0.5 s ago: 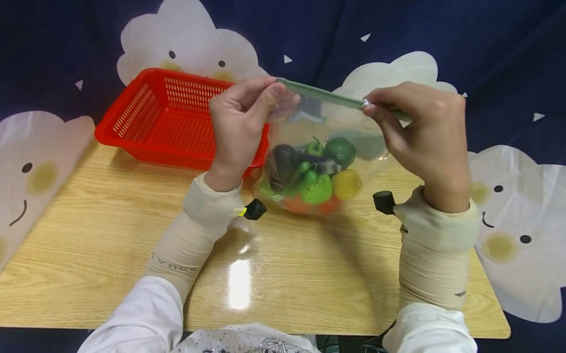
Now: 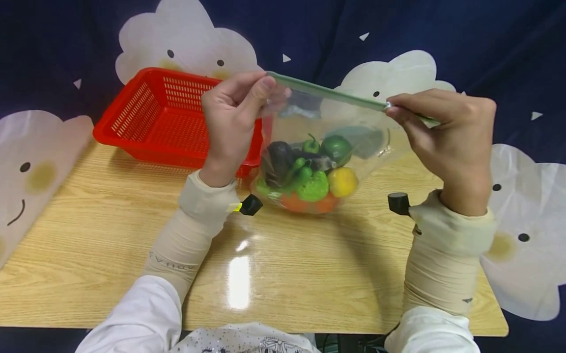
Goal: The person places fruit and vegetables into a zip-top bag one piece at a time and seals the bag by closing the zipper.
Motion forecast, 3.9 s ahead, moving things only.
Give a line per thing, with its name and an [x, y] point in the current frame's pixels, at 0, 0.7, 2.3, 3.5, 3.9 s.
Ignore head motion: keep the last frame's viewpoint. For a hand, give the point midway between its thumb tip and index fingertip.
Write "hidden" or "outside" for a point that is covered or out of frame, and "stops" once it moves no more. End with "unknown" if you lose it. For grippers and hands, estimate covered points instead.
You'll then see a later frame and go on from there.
clear zip-top bag of fruit and vegetables: [325, 145] [326, 142] [327, 150] [331, 162] [327, 165]
left hand: [277, 81] [271, 76] [272, 76] [292, 78] [292, 95]
right hand: [393, 105] [424, 108] unknown

